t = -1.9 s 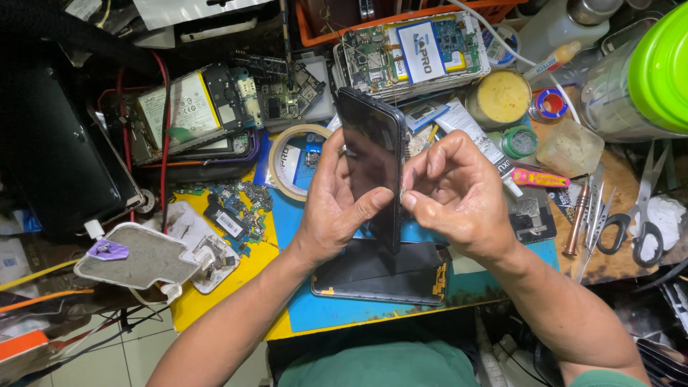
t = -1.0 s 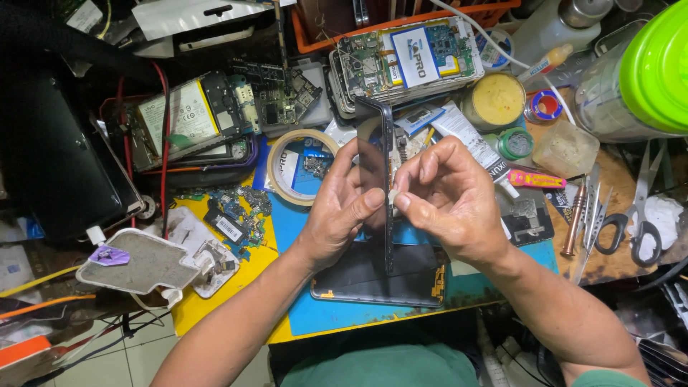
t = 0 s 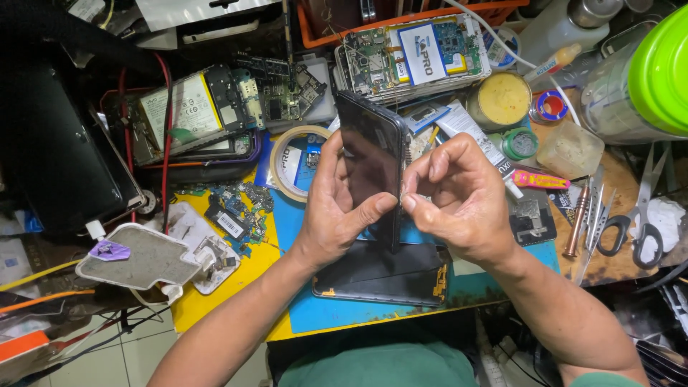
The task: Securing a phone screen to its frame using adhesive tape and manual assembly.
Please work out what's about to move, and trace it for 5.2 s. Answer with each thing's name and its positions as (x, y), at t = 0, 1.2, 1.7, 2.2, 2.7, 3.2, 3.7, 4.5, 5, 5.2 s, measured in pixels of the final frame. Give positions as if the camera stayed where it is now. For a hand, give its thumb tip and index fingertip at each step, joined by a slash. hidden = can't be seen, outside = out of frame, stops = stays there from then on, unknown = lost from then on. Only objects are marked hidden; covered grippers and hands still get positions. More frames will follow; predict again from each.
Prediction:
black smartphone with light blue film on its back: (375, 167) (374, 163) (374, 163) (372, 162) (360, 161) (356, 159) (364, 166) (372, 167) (371, 167) (377, 171)
left hand: (390, 199)/(361, 130) (392, 195)/(359, 129) (390, 196)/(357, 131) (390, 194)/(357, 128) (381, 187)/(343, 129) (369, 174)/(345, 129) (384, 193)/(340, 135) (386, 192)/(360, 134) (377, 187)/(358, 131) (373, 180)/(373, 137)
right hand: (404, 201)/(437, 178) (405, 195)/(437, 172) (403, 194)/(436, 171) (404, 192)/(427, 163) (399, 198)/(390, 181) (392, 206)/(397, 169) (402, 185)/(397, 178) (407, 197)/(405, 184) (402, 189)/(399, 180) (398, 191)/(394, 177)

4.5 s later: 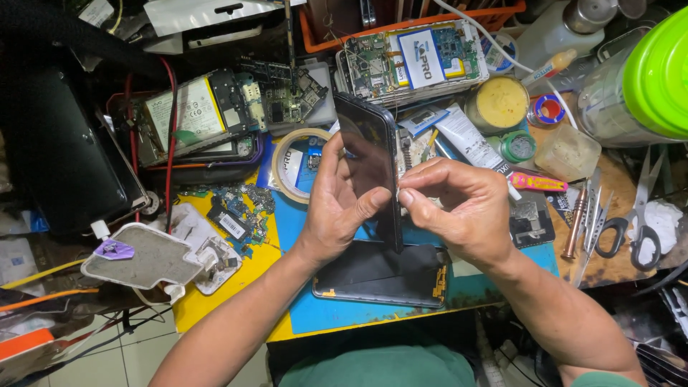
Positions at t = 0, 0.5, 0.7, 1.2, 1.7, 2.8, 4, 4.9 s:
left hand: (385, 193)/(360, 136) (377, 188)/(358, 133) (373, 181)/(373, 140) (378, 182)/(369, 140) (382, 187)/(338, 142) (388, 189)/(346, 149) (386, 187)/(364, 142) (380, 187)/(361, 144)
right hand: (406, 198)/(404, 185) (401, 190)/(398, 182) (397, 192)/(393, 178) (400, 200)/(400, 175) (405, 186)/(405, 183) (414, 187)/(444, 202) (415, 187)/(451, 193) (415, 189)/(449, 185)

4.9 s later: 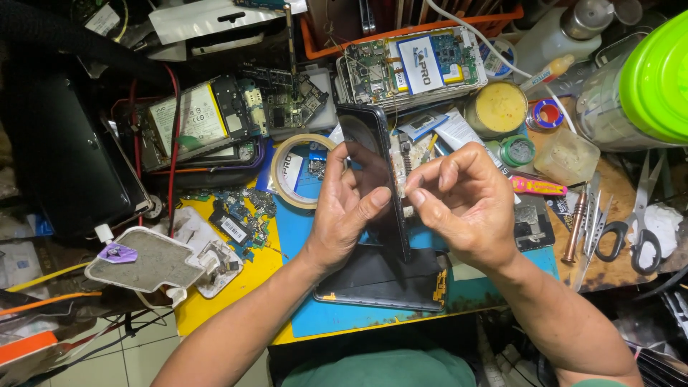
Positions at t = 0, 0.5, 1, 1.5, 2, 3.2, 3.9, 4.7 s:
left hand: (379, 190)/(360, 148) (383, 193)/(361, 146) (386, 195)/(362, 145) (391, 198)/(360, 144) (385, 195)/(355, 144) stops
right hand: (414, 193)/(447, 189) (408, 194)/(440, 175) (406, 195)/(437, 176) (405, 198)/(439, 186) (403, 193)/(436, 191) (403, 198)/(438, 194) stops

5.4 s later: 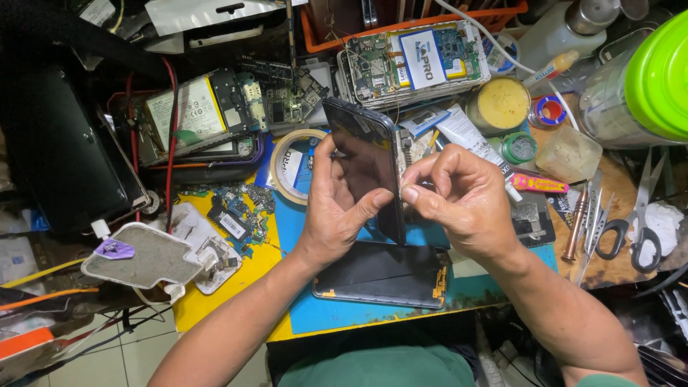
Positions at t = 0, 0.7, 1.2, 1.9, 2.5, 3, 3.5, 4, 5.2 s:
black smartphone with light blue film on its back: (368, 168) (334, 158) (347, 162) (341, 155) (352, 161) (369, 171) (374, 175) (372, 172) (368, 201)
left hand: (387, 195)/(353, 138) (358, 188)/(311, 124) (367, 185)/(337, 134) (366, 178)/(325, 134) (366, 179)/(345, 134) (387, 202)/(357, 140) (392, 212)/(361, 143) (388, 203)/(363, 142) (384, 216)/(322, 131)
right hand: (405, 190)/(442, 196) (500, 157)/(504, 144) (373, 216)/(386, 173) (380, 204)/(373, 173) (377, 220)/(382, 175) (406, 204)/(405, 194) (408, 212)/(410, 202) (407, 206)/(407, 193) (640, 206)/(648, 191)

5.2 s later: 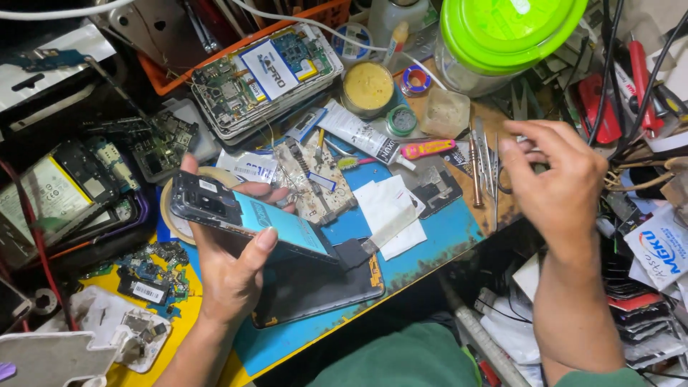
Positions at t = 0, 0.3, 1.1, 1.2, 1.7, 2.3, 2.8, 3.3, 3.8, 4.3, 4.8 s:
black smartphone with light blue film on its back: (254, 218) (247, 220) (244, 226) (249, 227) (232, 218) (230, 218) (229, 220) (232, 220) (231, 218) (240, 230) (244, 233)
left hand: (268, 230)/(186, 164) (264, 226)/(160, 166) (253, 227)/(165, 165) (249, 228)/(173, 166) (255, 225)/(172, 170) (265, 233)/(173, 168) (266, 225)/(171, 171) (266, 228)/(175, 171) (265, 229)/(175, 169) (253, 234)/(164, 171) (232, 229)/(166, 175)
right hand: (509, 139)/(510, 123) (480, 183)/(479, 170) (375, 229)/(362, 210) (333, 244)/(316, 217) (296, 246)/(282, 227) (295, 243)/(278, 226) (287, 242)/(278, 230) (290, 246)/(280, 230) (288, 248)/(279, 230) (322, 252)/(337, 187) (383, 215)/(384, 187)

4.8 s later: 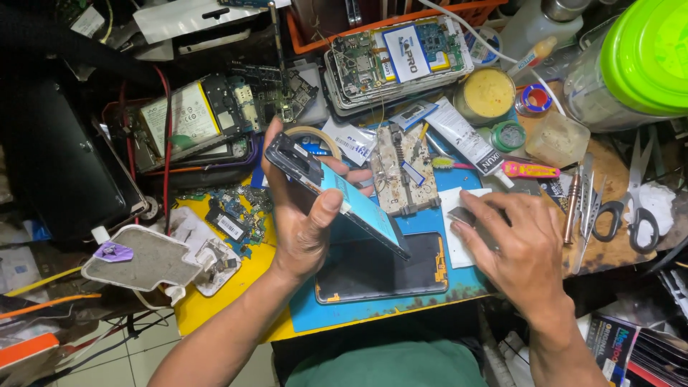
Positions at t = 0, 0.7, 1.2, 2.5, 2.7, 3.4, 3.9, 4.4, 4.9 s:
black smartphone with light blue film on its back: (337, 199) (421, 216) (378, 219) (338, 177) (339, 177) (340, 172) stops
left hand: (336, 191)/(279, 128) (353, 218)/(381, 176) (379, 246)/(380, 161) (374, 213)/(288, 120) (374, 212)/(291, 118) (370, 211)/(304, 125) (371, 211)/(303, 128) (369, 208)/(307, 129) (367, 206)/(308, 126)
right hand: (455, 222)/(465, 195) (505, 203)/(461, 192) (391, 180)/(368, 138) (384, 207)/(399, 201) (390, 203)/(400, 212) (386, 210)/(412, 217) (387, 208)/(406, 225) (389, 212)/(413, 233) (377, 224)/(376, 198)

